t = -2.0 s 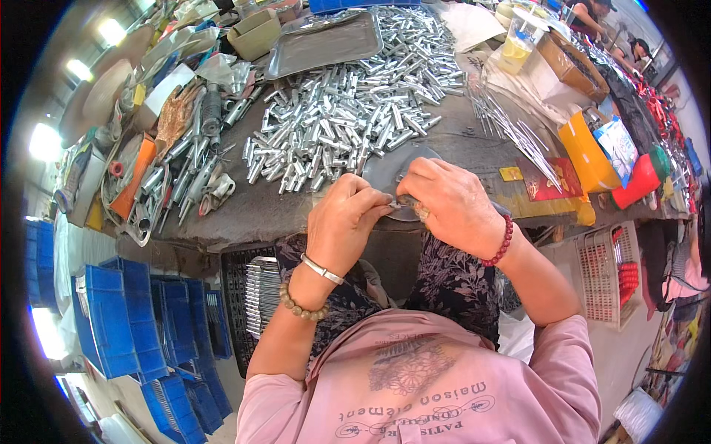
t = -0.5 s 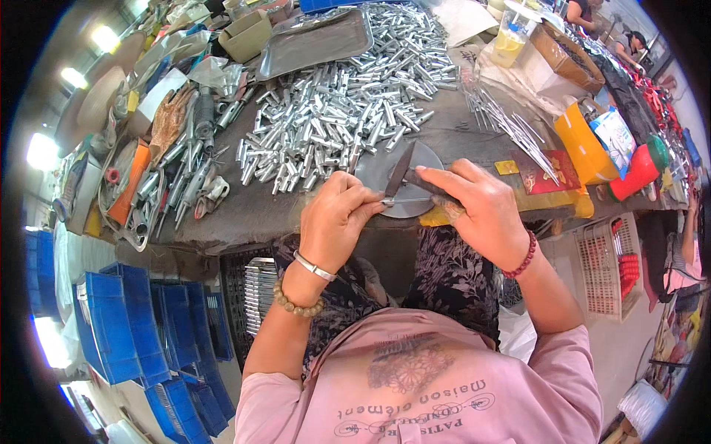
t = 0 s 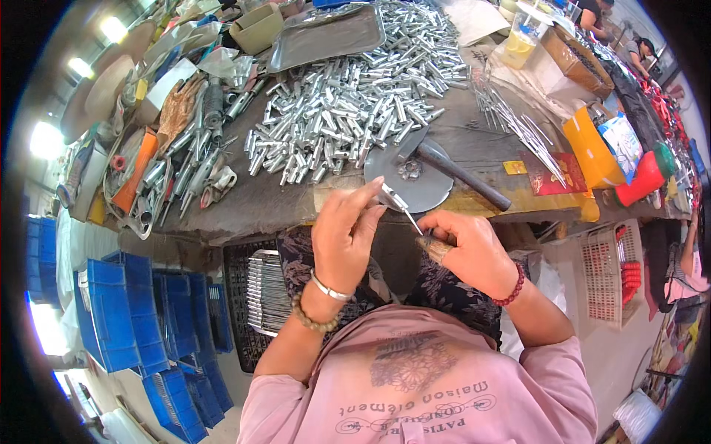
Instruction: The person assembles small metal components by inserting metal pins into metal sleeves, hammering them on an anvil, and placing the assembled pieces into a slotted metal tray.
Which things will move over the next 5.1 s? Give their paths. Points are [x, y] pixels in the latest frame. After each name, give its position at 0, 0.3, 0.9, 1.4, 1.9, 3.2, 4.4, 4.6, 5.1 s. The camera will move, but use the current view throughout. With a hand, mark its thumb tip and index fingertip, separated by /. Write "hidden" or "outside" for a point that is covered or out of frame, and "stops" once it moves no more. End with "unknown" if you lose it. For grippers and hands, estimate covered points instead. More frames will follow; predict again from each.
metal sleeve with attached rod: [399, 203] [400, 215] [265, 285] [267, 319] hidden hidden hidden hidden hidden
silver metal sleeve: hidden hidden hidden hidden hidden [347, 186] [386, 193] stops
left hand: [378, 209]/[379, 181] [386, 222]/[365, 189] [273, 289]/[259, 283] [266, 310]/[256, 313] [215, 282]/[215, 282] [346, 192]/[348, 182] [383, 198]/[381, 189] stops
right hand: [427, 246]/[426, 230] [416, 265]/[408, 246] [456, 203]/[444, 181] [455, 204]/[443, 183] [448, 220]/[433, 198] [526, 161]/[531, 156] [440, 201]/[430, 191] [440, 199]/[431, 192] [434, 201]/[432, 198]

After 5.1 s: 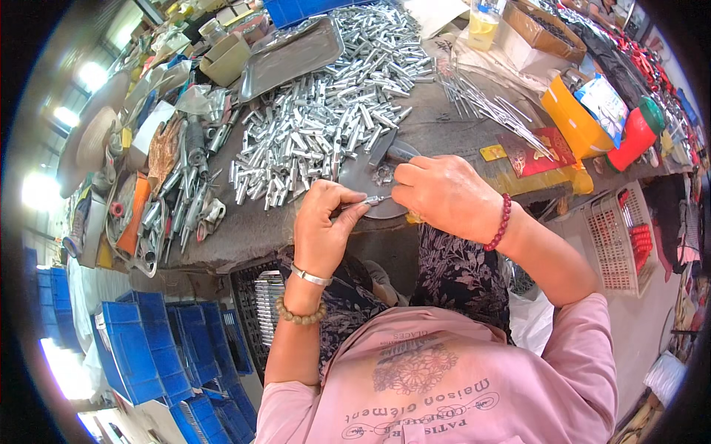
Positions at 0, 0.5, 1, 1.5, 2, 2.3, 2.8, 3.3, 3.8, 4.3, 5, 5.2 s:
hammer with dark handle: [402, 153] [402, 153] [402, 153] [402, 153] [402, 153] [402, 153] [402, 153] [402, 153] [402, 153] [405, 179] [409, 175] [403, 165]
silver metal sleeve: [367, 201] [368, 202] [365, 203] [356, 208] [359, 205] [363, 203] [376, 200] [364, 203] [353, 206] [370, 201] stops
thin metal rod: [386, 198] [385, 200] [405, 195] [394, 200] hidden hidden hidden hidden [381, 202] [406, 198] stops
left hand: [363, 208]/[359, 199] [365, 210]/[360, 200] [364, 211]/[359, 202] [355, 215]/[349, 209] [352, 213]/[346, 209] [361, 208]/[354, 205] [369, 208]/[363, 201] [342, 203]/[332, 199] [348, 210]/[344, 206] [367, 208]/[361, 202] stops
right hand: [413, 203]/[411, 200] [410, 204]/[405, 198] [454, 123]/[449, 114] [433, 130]/[431, 122] [378, 186]/[363, 171] [376, 192]/[350, 154] [397, 196]/[359, 165] [347, 211]/[337, 193] [417, 183]/[411, 167] [451, 207]/[411, 181] [446, 196]/[412, 159] [441, 190]/[414, 168]

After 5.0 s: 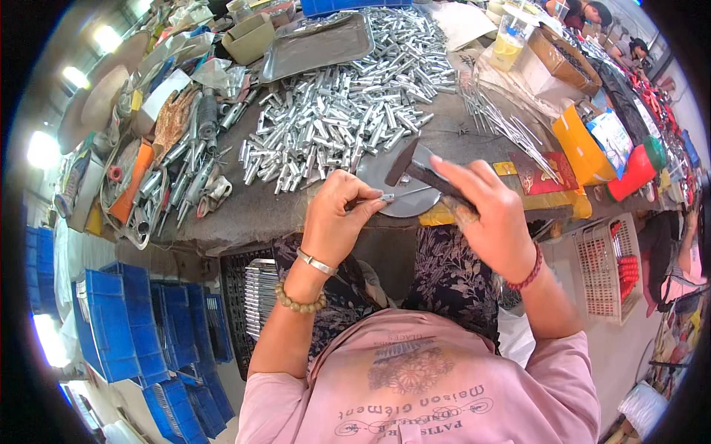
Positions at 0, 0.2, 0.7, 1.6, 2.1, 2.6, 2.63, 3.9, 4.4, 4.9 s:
silver metal sleeve: [383, 198] [382, 200] [382, 199] [283, 242] [241, 260] [256, 328] [256, 329] hidden hidden hidden
thin metal rod: [412, 192] [416, 195] [402, 229] hidden hidden [275, 333] [275, 333] hidden hidden hidden
silver metal sleeve: hidden hidden hidden hidden hidden hidden hidden hidden [286, 190] [349, 192]
left hand: [378, 205]/[374, 198] [376, 206]/[374, 199] [369, 216]/[357, 184] [554, 168]/[533, 74] [256, 279]/[231, 266] [261, 327]/[249, 327] [262, 327]/[250, 326] [344, 176]/[344, 147] [301, 190]/[299, 171] [350, 195]/[357, 181]
right hand: [460, 202]/[436, 162] [454, 196]/[433, 171] [410, 257]/[406, 242] [279, 304]/[254, 316] [373, 253]/[360, 262] [397, 254]/[385, 257] [398, 254]/[386, 257] [421, 272]/[406, 266] [514, 174]/[516, 162] [525, 164]/[526, 158]

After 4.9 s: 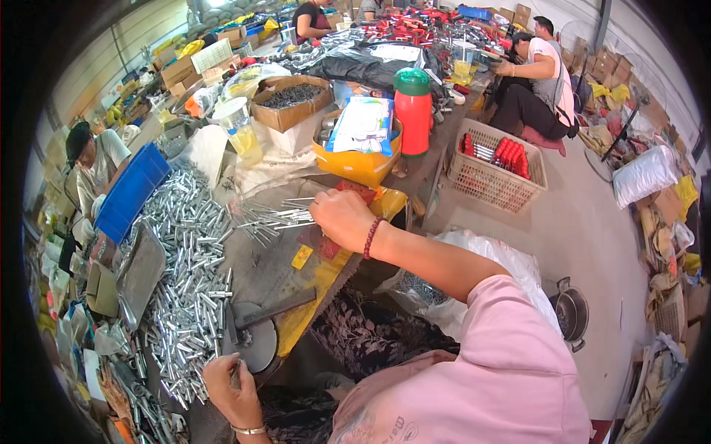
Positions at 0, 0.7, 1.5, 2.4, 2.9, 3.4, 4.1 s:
silver metal sleeve: [235, 370] [246, 362] [253, 361] [254, 362] [255, 358] [257, 358] hidden
left hand: [239, 369]/[233, 360] [247, 368]/[240, 361] [254, 367]/[246, 362] [257, 368]/[250, 363] [254, 366]/[248, 361] [257, 366]/[250, 360] [240, 374]/[238, 373]
right hand: [326, 220]/[323, 216] [283, 336]/[279, 333] [276, 340]/[271, 341] [271, 281]/[258, 280] [267, 262]/[261, 257] [264, 348]/[254, 347] [247, 367]/[250, 361]

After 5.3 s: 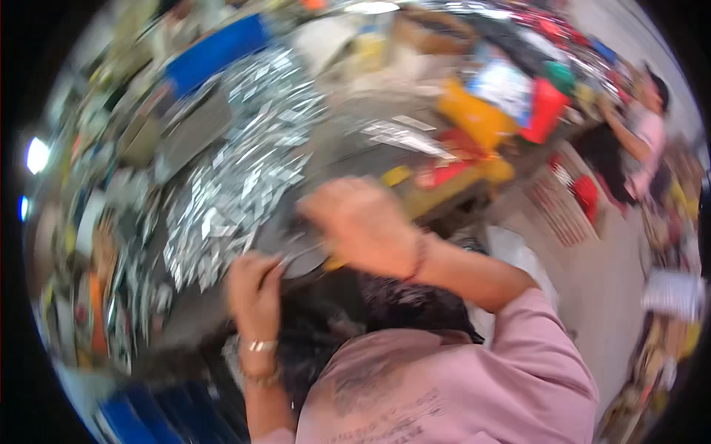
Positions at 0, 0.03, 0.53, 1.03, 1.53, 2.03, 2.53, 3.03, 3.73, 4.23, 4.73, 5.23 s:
hammer with dark handle: [298, 222] [298, 222] [295, 239] [290, 242] [303, 234] [321, 216] stops
silver metal sleeve: [282, 262] [287, 258] [287, 263] [288, 262] [287, 261] [287, 270] [296, 272] [237, 365] [265, 406] hidden hidden hidden
thin metal rod: [306, 251] [312, 247] [314, 251] [306, 249] [306, 247] [312, 270] [319, 296] [271, 373] [284, 402] hidden hidden hidden
left hand: [271, 276]/[267, 271] [279, 271]/[274, 264] [282, 273]/[276, 263] [285, 272]/[278, 264] [282, 271]/[277, 263] [281, 274]/[275, 259] [296, 291]/[266, 268] [251, 372]/[236, 370] [268, 402]/[260, 408] [226, 396]/[237, 394] [311, 332]/[317, 340] [312, 337]/[318, 346]
right hand: [310, 252]/[295, 231] [329, 238]/[314, 216] [350, 239]/[304, 226] [348, 241]/[294, 234] [344, 238]/[299, 226] [345, 269]/[335, 260] [348, 316]/[328, 306] [354, 240]/[334, 222] [361, 228]/[336, 215] [329, 319]/[306, 302] [299, 324]/[288, 300] [304, 329]/[297, 317]

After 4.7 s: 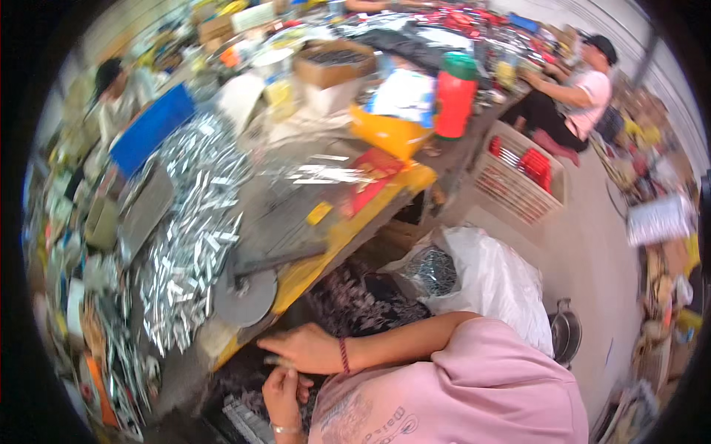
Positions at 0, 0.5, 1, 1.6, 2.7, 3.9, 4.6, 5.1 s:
left hand: [291, 368]/[299, 375] [294, 373]/[302, 380] [293, 373]/[300, 379] [304, 386]/[307, 388] [299, 383]/[304, 384] [312, 377]/[313, 378] [218, 304]/[211, 301] [230, 310]/[216, 292]
right hand: [278, 362]/[263, 343] [286, 367]/[277, 357] [278, 369]/[261, 351] [299, 404]/[258, 373] [280, 377]/[267, 373] [297, 365]/[280, 361] [314, 311]/[292, 300] [326, 188]/[324, 181]

